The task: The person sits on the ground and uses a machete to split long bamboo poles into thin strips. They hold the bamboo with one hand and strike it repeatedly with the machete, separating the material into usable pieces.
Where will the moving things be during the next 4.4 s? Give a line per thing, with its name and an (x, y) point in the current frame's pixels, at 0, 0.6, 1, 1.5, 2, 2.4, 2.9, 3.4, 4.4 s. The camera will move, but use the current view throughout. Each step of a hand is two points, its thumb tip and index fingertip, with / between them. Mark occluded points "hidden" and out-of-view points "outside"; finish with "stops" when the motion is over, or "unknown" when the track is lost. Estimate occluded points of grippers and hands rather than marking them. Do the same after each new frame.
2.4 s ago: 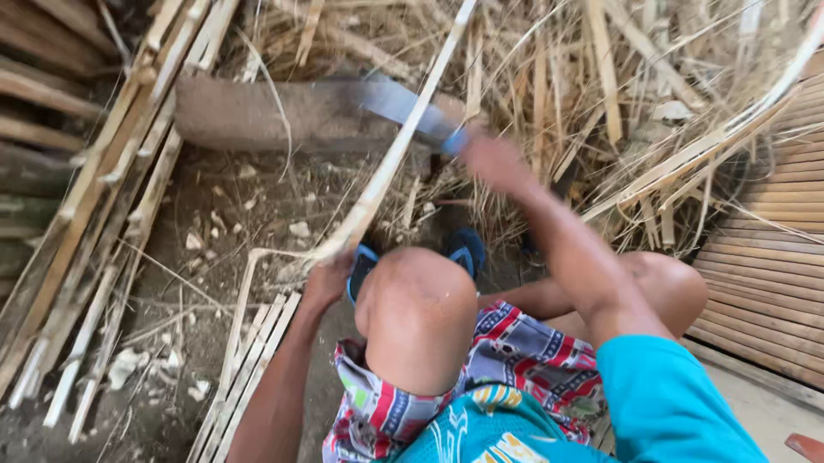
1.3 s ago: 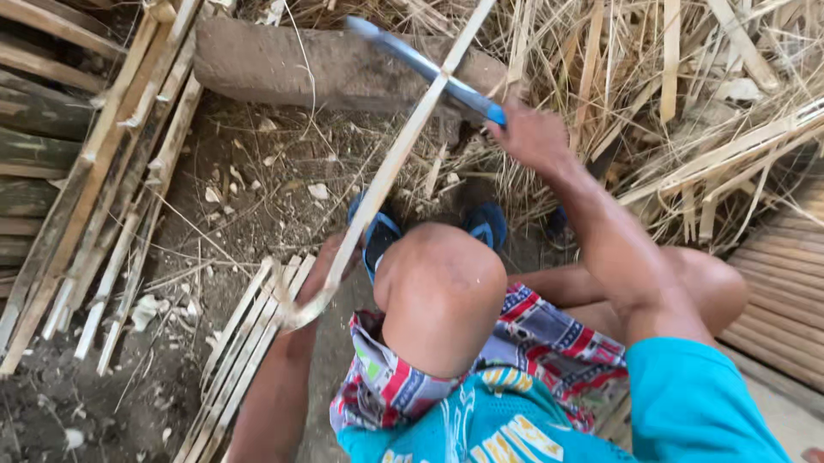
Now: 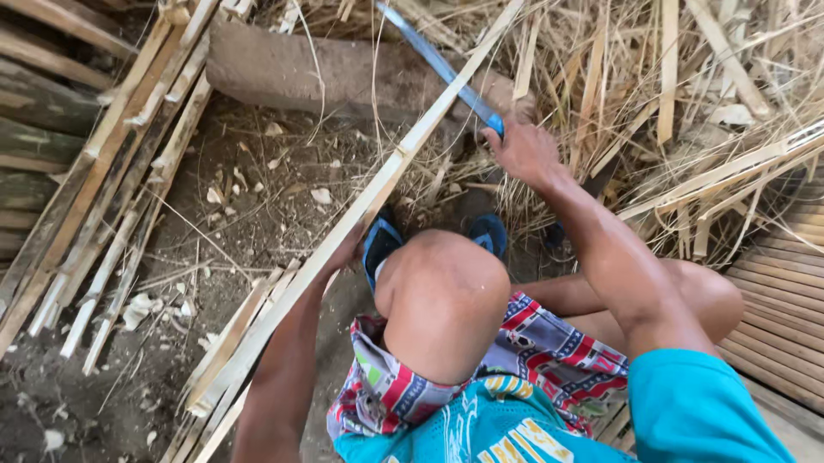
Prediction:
machete with blue handle: (440, 67) (463, 63) (408, 111) (467, 62) (498, 59) (469, 83) (428, 94) (400, 103) (373, 78)
long green-backed bamboo strip: (341, 244) (344, 242) (360, 229) (353, 244) (383, 194) (373, 224) stops
pale flexible bamboo peeling: (354, 216) (332, 253) (334, 258) (324, 265) (307, 234) (330, 190) (318, 189) (319, 181) (367, 110)
left hand: (361, 223)/(363, 239) (369, 224)/(372, 233) (390, 199)/(390, 201) (374, 222)/(375, 232) (381, 202)/(383, 204) (301, 225)/(299, 211) (252, 239)/(217, 250) (335, 178)/(296, 185) (406, 192)/(390, 167)
right hand: (487, 130)/(508, 129) (506, 126)/(528, 109) (475, 159)/(496, 160) (518, 114)/(537, 115) (522, 130)/(534, 139) (486, 158)/(505, 158) (454, 170)/(476, 173) (435, 179)/(453, 180) (383, 145)/(401, 149)

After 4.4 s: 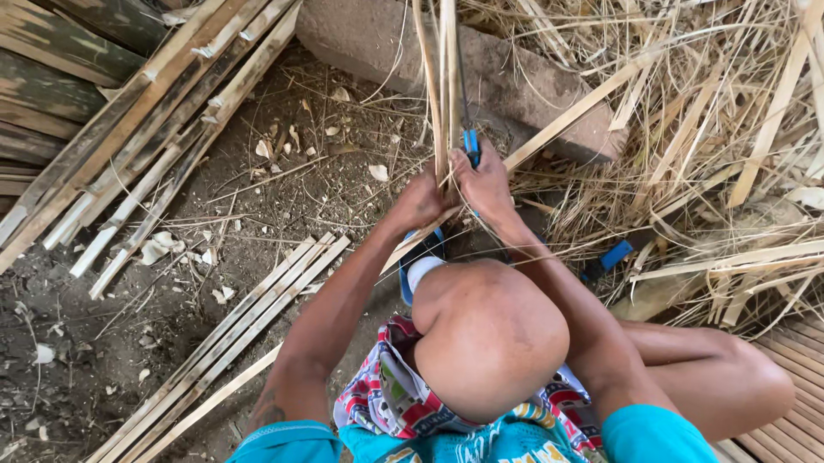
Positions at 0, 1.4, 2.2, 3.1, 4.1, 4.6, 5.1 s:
machete with blue handle: (462, 80) (478, 111) (761, 151) (592, 183) (635, 157) (569, 129) (509, 111)
long green-backed bamboo strip: (431, 225) (431, 225) (431, 225) (431, 225) (431, 225) (350, 188) (380, 211)
pale flexible bamboo peeling: (443, 109) (390, 60) (608, 97) outside (672, 79) stops
left hand: (457, 203)/(447, 171) (416, 100)/(414, 104) (551, 152)/(544, 172) outside (588, 151)/(610, 126) (361, 170)/(352, 170) (404, 187)/(397, 175)
right hand: (452, 152)/(468, 159) (485, 190)/(494, 179) (673, 224)/(671, 214) (581, 255)/(591, 255) (603, 249)/(601, 252) (543, 231)/(545, 236) (529, 197)/(549, 197)

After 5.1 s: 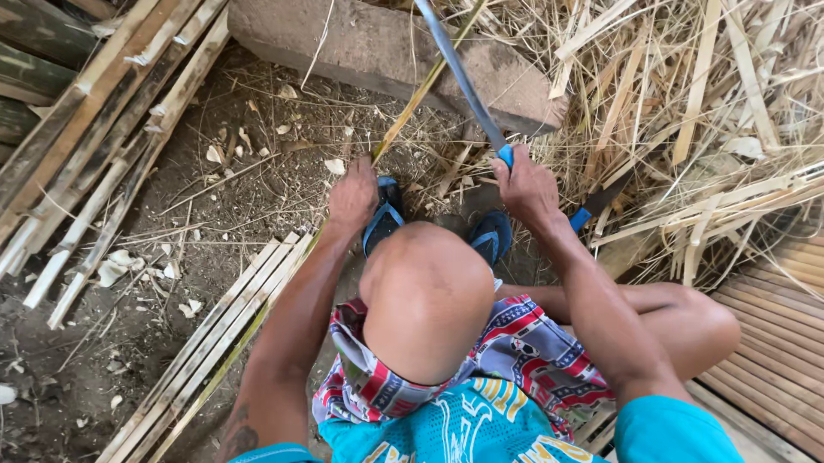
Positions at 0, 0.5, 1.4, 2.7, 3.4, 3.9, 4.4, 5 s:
machete with blue handle: (463, 80) (387, 130) (590, 25) (560, 55) (539, 53) (497, 64) (458, 71) (555, 39)
long green-backed bamboo strip: (350, 193) (360, 192) (328, 212) (331, 234) (343, 212) (345, 202) (340, 198) (311, 216)
left hand: (372, 168)/(365, 158) (377, 168)/(375, 166) (334, 219)/(324, 222) (337, 224)/(336, 230) (352, 210)/(343, 196) (355, 200)/(349, 190) (355, 191)/(349, 185) (317, 216)/(309, 200)
right hand: (493, 162)/(512, 160) (446, 185)/(468, 173) (576, 86)/(580, 101) (555, 120)/(567, 135) (556, 122)/(574, 134) (518, 137)/(536, 142) (502, 144)/(524, 147) (556, 112)/(564, 124)

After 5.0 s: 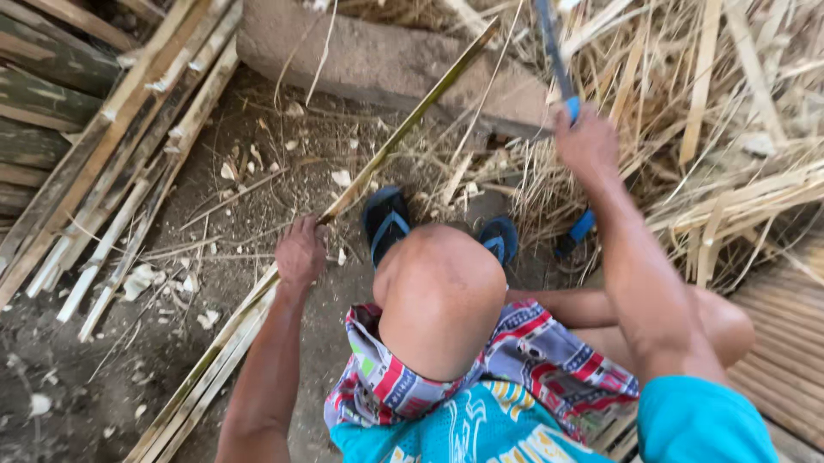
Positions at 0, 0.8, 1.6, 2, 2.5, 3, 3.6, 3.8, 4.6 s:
machete with blue handle: (551, 45) (477, 41) (459, 56) (511, 56) (506, 82) (513, 81) (414, 127) (415, 125) (395, 159)
long green-backed bamboo strip: (319, 223) (307, 212) (257, 81) (308, 106) (398, 152) (406, 150) (395, 185) (393, 177) (399, 154)
left hand: (325, 223)/(317, 208) (339, 174)/(334, 157) (302, 73)/(299, 69) (325, 115)/(310, 94) (400, 163)/(393, 155) (408, 152)/(407, 146) (394, 195)/(395, 204) (388, 198)/(391, 207) (379, 185)/(376, 180)
right hand: (555, 115)/(565, 127) (499, 101)/(506, 112) (480, 128)/(485, 143) (515, 138)/(515, 150) (512, 163)/(510, 175) (518, 172)/(525, 171) (470, 169)/(493, 168) (482, 163)/(509, 160) (467, 176)/(492, 169)

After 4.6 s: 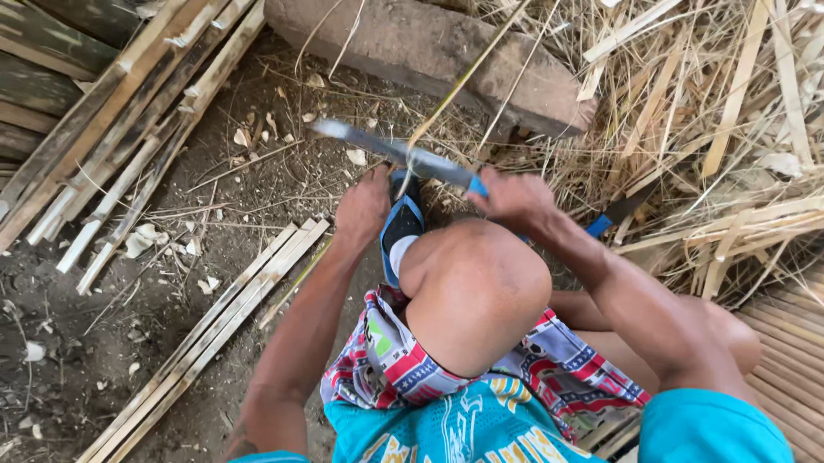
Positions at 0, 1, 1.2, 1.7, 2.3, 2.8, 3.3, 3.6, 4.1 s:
machete with blue handle: (402, 153) (425, 109) (516, 44) (427, 108) (465, 77) (531, 48) (515, 57) (485, 48) (486, 53)
long green-backed bamboo strip: (406, 148) (391, 165) (381, 177) (395, 167) (405, 135) (388, 161) (368, 194) (356, 183) (353, 198)
left hand: (383, 179)/(380, 172) (381, 193)/(369, 197) (367, 207)/(357, 211) (389, 184)/(383, 195) (412, 135)/(412, 142) (390, 168)/(384, 159) (370, 204)/(363, 197) (426, 118)/(416, 127) (367, 185)/(366, 171)
right hand: (474, 177)/(499, 172) (474, 173)/(499, 169) (542, 109)/(559, 122) (476, 169)/(501, 165) (506, 139)/(530, 144) (550, 105)/(572, 112) (543, 126)/(568, 132) (506, 121)/(531, 120) (522, 118)/(545, 116)

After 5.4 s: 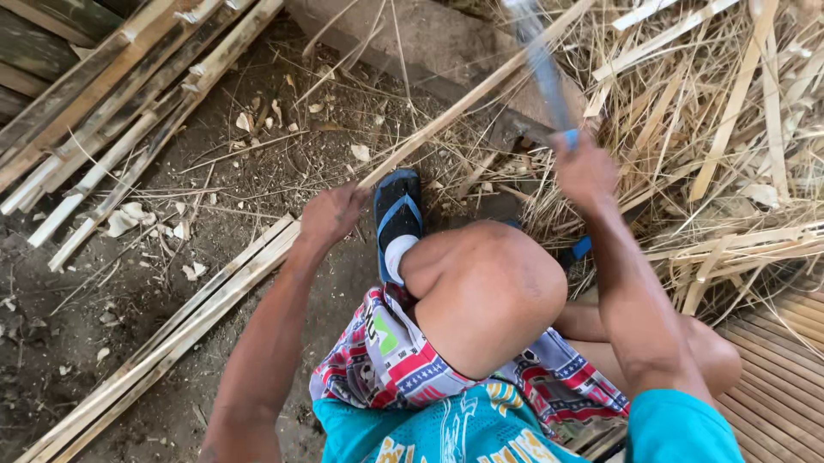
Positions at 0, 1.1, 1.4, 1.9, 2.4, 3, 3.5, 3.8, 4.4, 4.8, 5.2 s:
machete with blue handle: (541, 64) (492, 80) (465, 97) (549, 66) (481, 78) (457, 104) (462, 101) (502, 74) (554, 65) (483, 87) (402, 159)
long green-backed bamboo strip: (348, 198) (361, 197) (381, 176) (372, 177) (379, 183) (364, 197) (354, 203) (357, 193) (346, 208) (334, 213) (368, 193)
left hand: (365, 188)/(360, 192) (376, 196)/(368, 180) (424, 137)/(423, 123) (415, 154)/(405, 146) (408, 162)/(404, 162) (382, 185)/(376, 180) (355, 209)/(351, 207) (376, 191)/(363, 178) (355, 208)/(342, 205) (338, 220)/(328, 215) (394, 173)/(384, 182)
right hand: (560, 136)/(568, 145) (527, 157)/(546, 162) (507, 173)/(524, 177) (563, 134)/(580, 135) (510, 158)/(532, 160) (506, 169)/(525, 174) (517, 163)/(537, 160) (527, 147)/(546, 155) (565, 129)/(581, 141) (526, 154)/(540, 159) (472, 198)/(495, 190)

